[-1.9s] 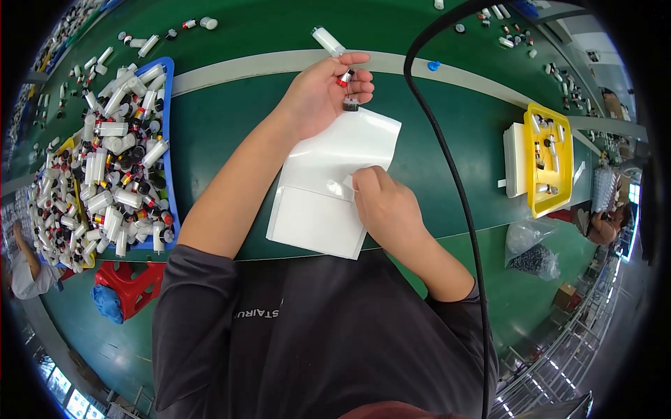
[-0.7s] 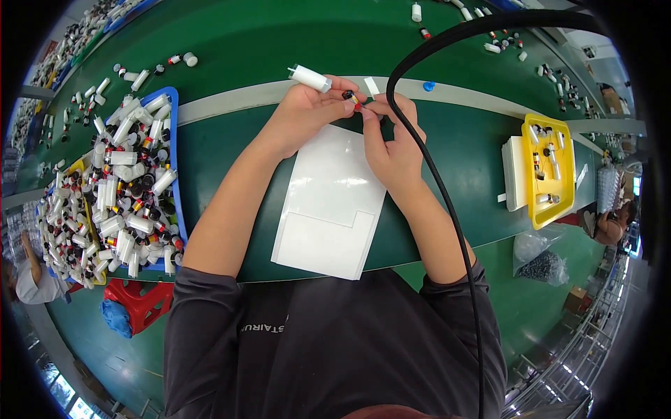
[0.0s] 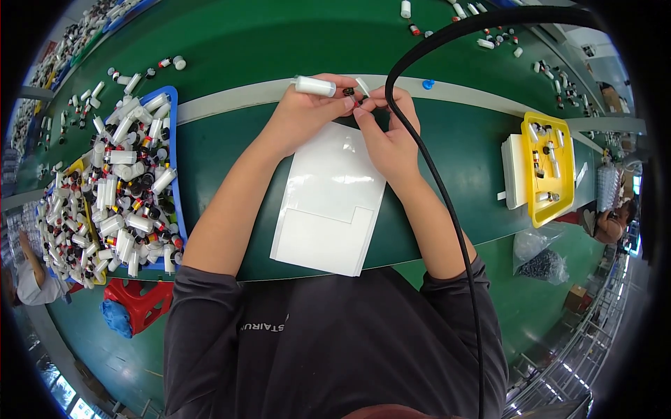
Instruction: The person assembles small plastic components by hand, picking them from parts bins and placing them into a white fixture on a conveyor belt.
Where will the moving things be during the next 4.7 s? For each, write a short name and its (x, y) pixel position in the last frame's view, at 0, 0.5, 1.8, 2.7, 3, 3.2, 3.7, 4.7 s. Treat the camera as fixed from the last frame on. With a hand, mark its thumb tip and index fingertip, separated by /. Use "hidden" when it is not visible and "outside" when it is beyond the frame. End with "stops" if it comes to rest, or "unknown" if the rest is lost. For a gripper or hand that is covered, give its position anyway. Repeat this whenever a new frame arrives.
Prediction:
white cylinder component with red and black parts: (337, 92) (332, 100) (354, 93) (155, 70) stops
white cylinder component with red and black parts: (409, 18) (409, 18) (409, 18) (369, 4) (365, 19) (334, 34) (337, 86) (340, 86)
glossy white label sheet: (329, 200) (329, 200) (329, 200) (344, 199) (338, 202) (333, 204) stops
small white sticker: (363, 86) (357, 105) (350, 87) hidden hidden hidden hidden hidden
small white sticker: hidden hidden hidden hidden (363, 223) (365, 184) (366, 79) (379, 79)
left hand: (350, 102)/(355, 87) (352, 101)/(359, 87) (349, 91)/(352, 69) (383, 23)/(369, 14) (353, 12)/(352, 12) (323, 35)/(341, 34) (331, 82)/(358, 69) (349, 98)/(354, 73)
right hand: (359, 110)/(371, 93) (366, 103)/(370, 99) (384, 110)/(387, 99) (360, 233)/(370, 222) (369, 236)/(380, 229) (379, 218)/(392, 205) (348, 122)/(371, 91) (364, 114)/(389, 90)

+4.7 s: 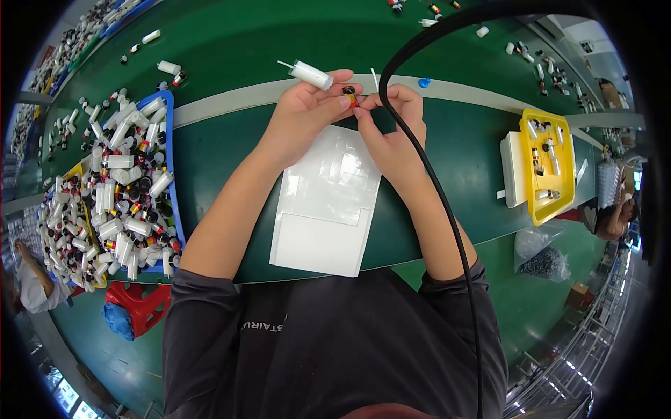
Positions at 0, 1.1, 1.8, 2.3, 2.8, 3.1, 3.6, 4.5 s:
white cylinder component with red and black parts: (333, 87) (341, 101) (348, 114) (247, 44) (208, 58) stops
white cylinder component with red and black parts: hidden hidden hidden outside outside outside (353, 61) (350, 80)
small white sticker: (374, 80) (352, 110) (354, 114) hidden hidden hidden hidden hidden
small white sticker: hidden hidden hidden hidden hidden hidden (394, 168) (377, 76)
left hand: (344, 99)/(350, 74) (350, 111)/(360, 91) (343, 112)/(355, 93) (230, 46)/(234, 32) (356, 4)/outside (355, 8)/(340, 2) (332, 70)/(357, 66) (353, 101)/(361, 80)
right hand: (360, 115)/(384, 90) (363, 105)/(362, 103) (372, 103)/(381, 104) (363, 231)/(360, 203) (374, 217)/(371, 201) (375, 219)/(375, 212) (376, 182)/(402, 162) (369, 110)/(381, 83)

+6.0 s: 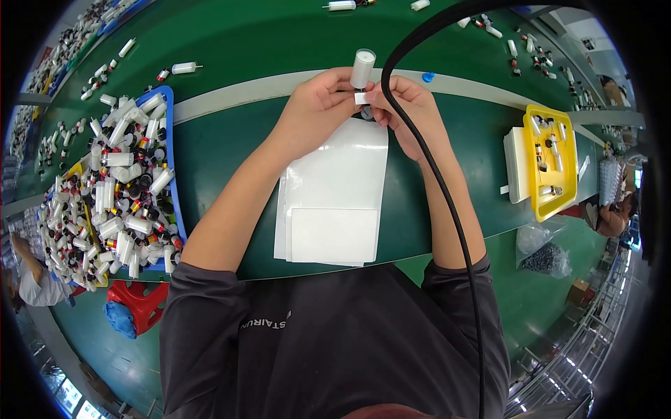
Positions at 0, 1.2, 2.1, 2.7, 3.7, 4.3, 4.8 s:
white cylinder component with red and black parts: (362, 85) (251, 38) (151, 69) stops
white cylinder component with red and black parts: (351, 4) (351, 4) (321, 56) (341, 82) (357, 78) (356, 77) (370, 79)
small white sticker: hidden hidden (304, 232) (376, 80) (371, 94) (363, 93) (372, 102)
left hand: (361, 102)/(367, 73) (234, 38)/(240, 26) (294, 10)/(320, 29) (333, 63)/(361, 72) (363, 99)/(375, 82) (362, 94)/(374, 81) (367, 97)/(381, 85)
right hand: (371, 95)/(372, 94) (303, 235)/(302, 214) (306, 235)/(313, 218) (354, 112)/(378, 86) (383, 92)/(381, 89) (374, 90)/(374, 90) (386, 87)/(385, 72)

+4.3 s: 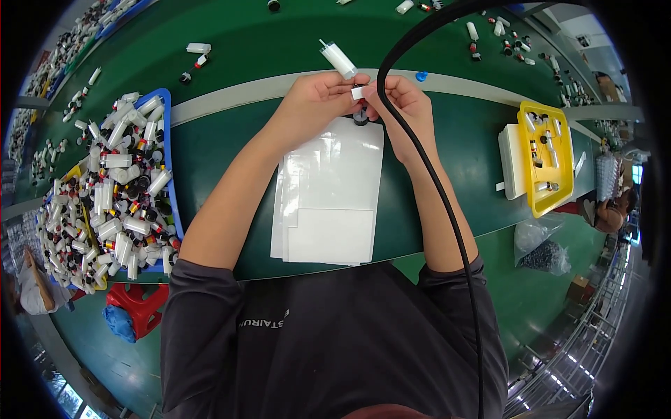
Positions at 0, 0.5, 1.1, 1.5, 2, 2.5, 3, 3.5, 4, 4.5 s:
white cylinder component with red and black parts: (349, 76) (362, 78) (211, 39) (180, 58) stops
white cylinder component with red and black parts: outside outside outside outside (302, 48) (350, 75) (351, 65) (350, 75) (361, 84) (357, 87)
small white sticker: hidden hidden hidden hidden (366, 101) (370, 78) (382, 68) (365, 95) (360, 102) (365, 102)
left hand: (356, 95)/(368, 82) (361, 97)/(375, 85) (217, 49)/(207, 31) (320, 4)/outside (281, 16)/(309, 25) (341, 73)/(363, 66) (357, 90)/(355, 61) (352, 97)/(359, 76) (362, 109)/(367, 84) (359, 100)/(366, 82)
right hand: (368, 90)/(368, 90) (380, 87)/(379, 72) (311, 227)/(311, 213) (308, 226)/(311, 215) (338, 154)/(367, 120) (346, 111)/(372, 84) (358, 103)/(386, 76) (381, 94)/(378, 96) (370, 100)/(369, 99) (375, 94)/(378, 85)

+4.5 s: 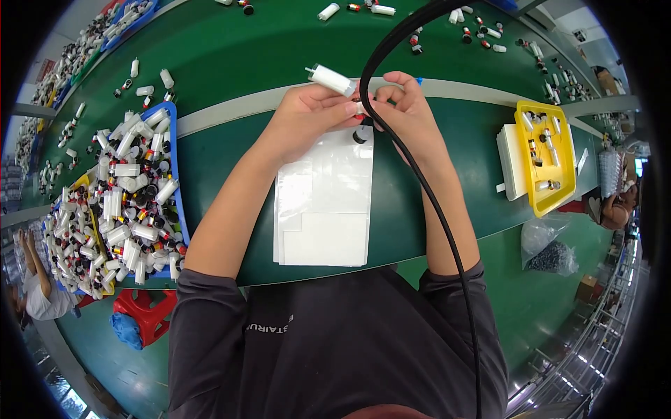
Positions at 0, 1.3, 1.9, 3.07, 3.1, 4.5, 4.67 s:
white cylinder component with red and black parts: (346, 92) (125, 94) stops
white cylinder component with red and black parts: (329, 12) (305, 8) (312, 87) (331, 86) (331, 88) (332, 96) (293, 61)
small white sticker: hidden (320, 228) (350, 82) (360, 102) (359, 103) (358, 96) hidden
left hand: (352, 106)/(360, 88) outside/(299, 1) (287, 63)/(320, 69) (348, 107)/(341, 69) (350, 108)/(344, 69) (347, 95)/(352, 67) (277, 62)/(273, 42)
right hand: (368, 99)/(372, 91) (321, 233)/(326, 219) (327, 131)/(353, 96) (370, 99)/(372, 97) (369, 99)/(370, 98) (372, 94)/(373, 90) (333, 184)/(334, 170)

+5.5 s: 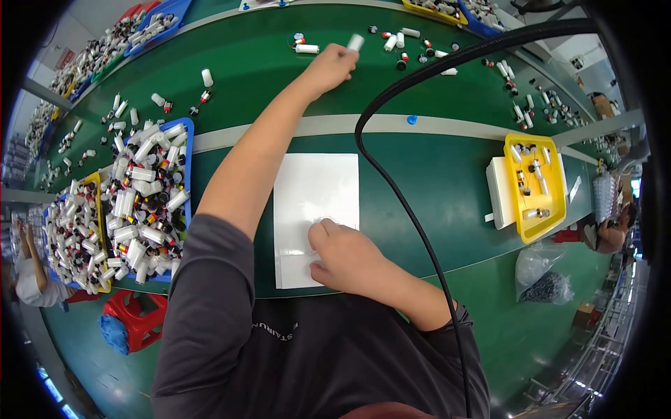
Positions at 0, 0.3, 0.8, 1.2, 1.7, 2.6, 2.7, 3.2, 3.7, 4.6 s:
white cylinder component with red and black parts: (353, 48) (302, 92) (330, 109) (325, 110) (324, 116) (336, 130) (338, 128) (335, 132) (303, 99) (204, 87)
small white sticker: hidden hidden (365, 114) (367, 112) (358, 118) (343, 140) (345, 140) (348, 143) hidden hidden
left hand: (352, 52)/(345, 55) (295, 76)/(316, 85) (319, 114)/(345, 103) (338, 130)/(336, 105) (335, 130)/(333, 110) (342, 140)/(346, 119) (341, 142)/(346, 122) (342, 143)/(348, 119) (309, 106)/(305, 88) (305, 19)/(304, 28)
right hand: (318, 262)/(322, 246) (329, 217)/(344, 192) (348, 139)/(370, 118) (347, 142)/(374, 119) (344, 144)/(366, 122) (353, 134)/(355, 136) (353, 134)/(356, 136) (356, 134)/(362, 134) (349, 147)/(358, 149) (324, 258)/(326, 240)

